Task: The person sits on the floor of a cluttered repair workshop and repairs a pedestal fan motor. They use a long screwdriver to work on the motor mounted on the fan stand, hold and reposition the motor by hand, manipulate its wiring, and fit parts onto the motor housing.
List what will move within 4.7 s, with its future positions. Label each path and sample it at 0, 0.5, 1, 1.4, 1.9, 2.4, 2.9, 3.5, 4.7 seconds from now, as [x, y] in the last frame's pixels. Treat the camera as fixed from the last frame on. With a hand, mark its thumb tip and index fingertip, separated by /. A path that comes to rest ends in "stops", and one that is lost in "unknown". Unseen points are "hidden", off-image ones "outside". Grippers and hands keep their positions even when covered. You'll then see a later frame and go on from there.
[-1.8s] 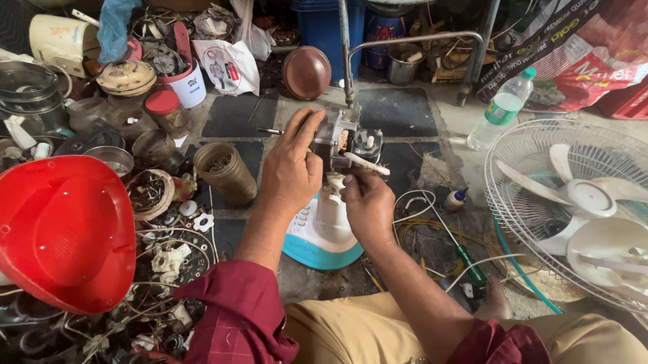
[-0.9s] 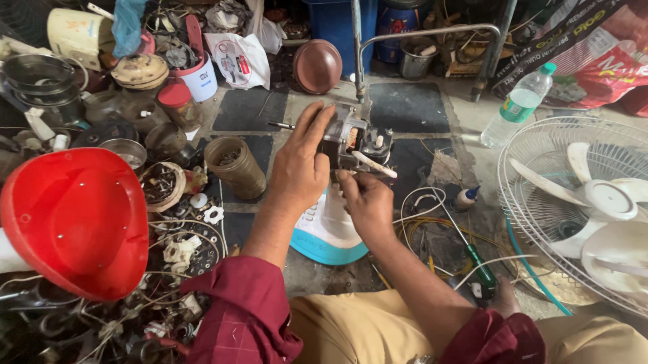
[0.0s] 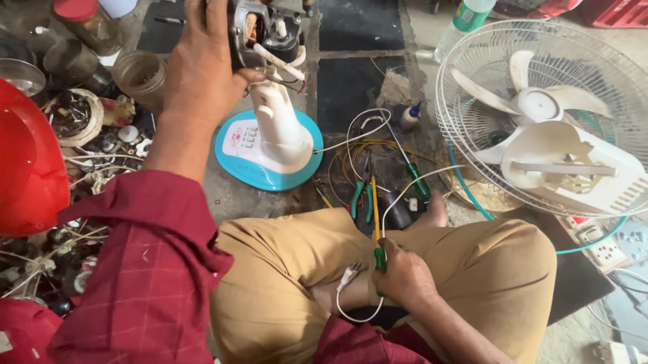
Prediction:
long yellow screwdriver with green handle: [377, 222] [416, 203] [409, 133] [402, 126] [398, 126] [398, 122] [398, 122] [390, 129] [373, 111]
left hand: [259, 76]/outside [262, 74]/outside [253, 76]/outside [273, 82]/outside stops
right hand: [374, 268]/[382, 240] [417, 235]/[420, 204] [464, 174]/[468, 145] [455, 162]/[457, 133] [451, 161]/[451, 134] [448, 148]/[449, 132] [448, 147]/[453, 141] [421, 152]/[419, 133] [384, 121]/[385, 106]

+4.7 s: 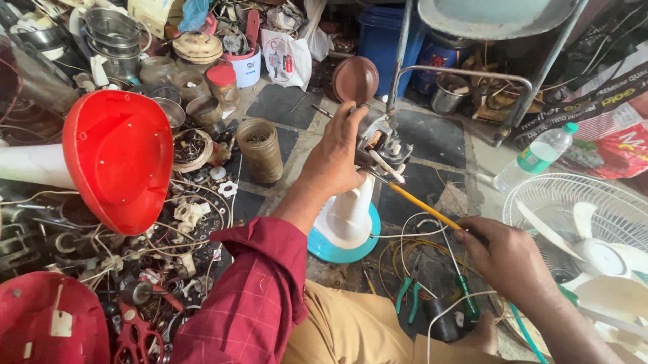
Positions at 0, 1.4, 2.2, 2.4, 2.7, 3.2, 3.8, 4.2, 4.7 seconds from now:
long yellow screwdriver with green handle: [456, 227] [445, 213] [452, 220] [450, 220] [448, 215] [449, 214] [450, 214] [451, 214] [448, 220]
right hand: [459, 237]/[460, 225] [445, 217]/[451, 212] [432, 215]/[443, 207] [431, 212]/[440, 206] [428, 211]/[439, 207] [425, 209]/[432, 204] [424, 208]/[434, 200] [421, 207]/[431, 202] [415, 201]/[420, 211]

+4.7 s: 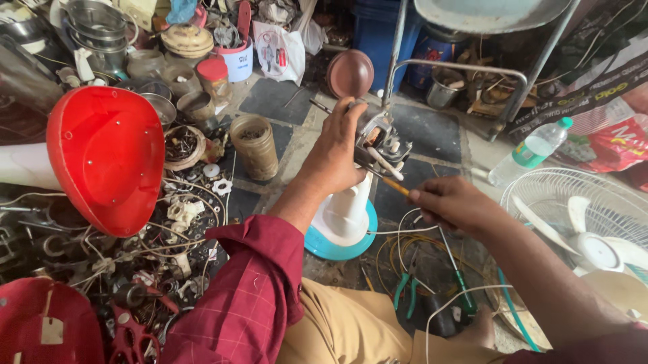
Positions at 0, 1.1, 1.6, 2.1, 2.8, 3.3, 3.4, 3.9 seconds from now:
long yellow screwdriver with green handle: [446, 215] [456, 246] [440, 247] [450, 248] [430, 266] [417, 263] [424, 265] [417, 271]
left hand: [365, 173]/[362, 102] [383, 186]/[394, 200] [342, 168]/[370, 94] [347, 175]/[368, 105] [351, 174]/[364, 103] stops
right hand: [412, 196]/[417, 206] [502, 308]/[514, 280] [484, 307]/[490, 270] [493, 285]/[487, 276] [459, 318]/[463, 293] [452, 313]/[453, 298] [454, 313]/[459, 291] [445, 326]/[452, 295]

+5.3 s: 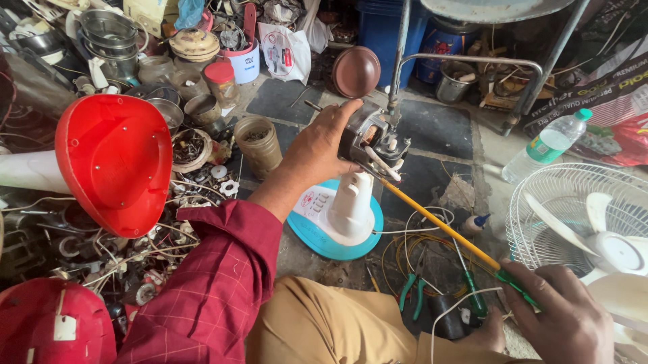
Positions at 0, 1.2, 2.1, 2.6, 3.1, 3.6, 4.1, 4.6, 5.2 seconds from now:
long yellow screwdriver with green handle: [464, 241] [461, 248] [450, 252] [449, 247] [450, 247] [451, 240] [451, 241] [453, 231] [451, 222]
right hand: [506, 289]/[508, 261] [507, 305]/[514, 276] [488, 302]/[495, 274] [491, 297]/[495, 271] [498, 292]/[494, 269] [499, 295]/[489, 265] [502, 295]/[494, 265] [511, 281]/[503, 254] [498, 268]/[489, 238]

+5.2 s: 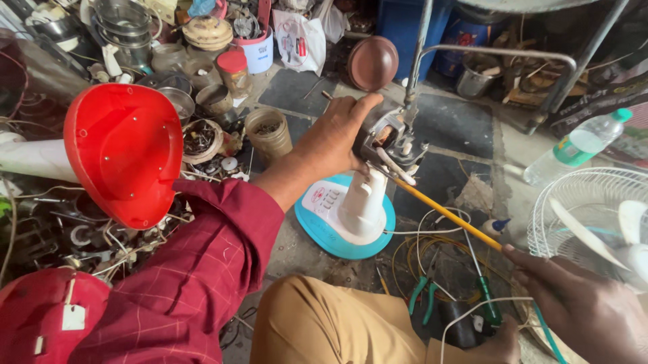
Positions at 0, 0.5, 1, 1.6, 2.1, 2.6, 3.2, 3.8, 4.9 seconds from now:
long yellow screwdriver with green handle: [472, 230] [482, 239] [461, 230] [465, 236] [476, 244] [425, 327] stops
left hand: [368, 175]/[380, 94] [370, 173]/[377, 98] [366, 163]/[377, 92] [367, 169]/[373, 96] [363, 156]/[369, 84] [331, 71]/[335, 78] [331, 72]/[336, 92] [327, 78]/[335, 77] [383, 80]/[388, 72]
right hand: [520, 279]/[511, 246] [533, 276]/[526, 266] [511, 291]/[489, 246] [507, 288]/[492, 254] [504, 287]/[488, 248] [463, 326]/[465, 300] [462, 327]/[466, 308] [461, 328]/[465, 314] [417, 156]/[405, 154]

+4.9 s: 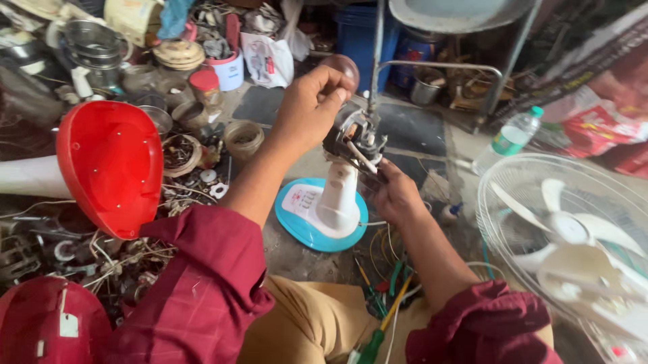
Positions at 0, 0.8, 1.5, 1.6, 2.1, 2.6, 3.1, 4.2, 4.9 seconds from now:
left hand: [346, 90]/[349, 83] [348, 105]/[347, 110] [346, 104]/[345, 106] stops
right hand: [379, 153]/[369, 152] [349, 169]/[341, 169] [355, 170]/[353, 172] [357, 169]/[354, 171] [359, 168]/[356, 165] [361, 169]/[353, 170] [359, 170]/[355, 170] [367, 164]/[357, 170] [364, 165]/[357, 168]

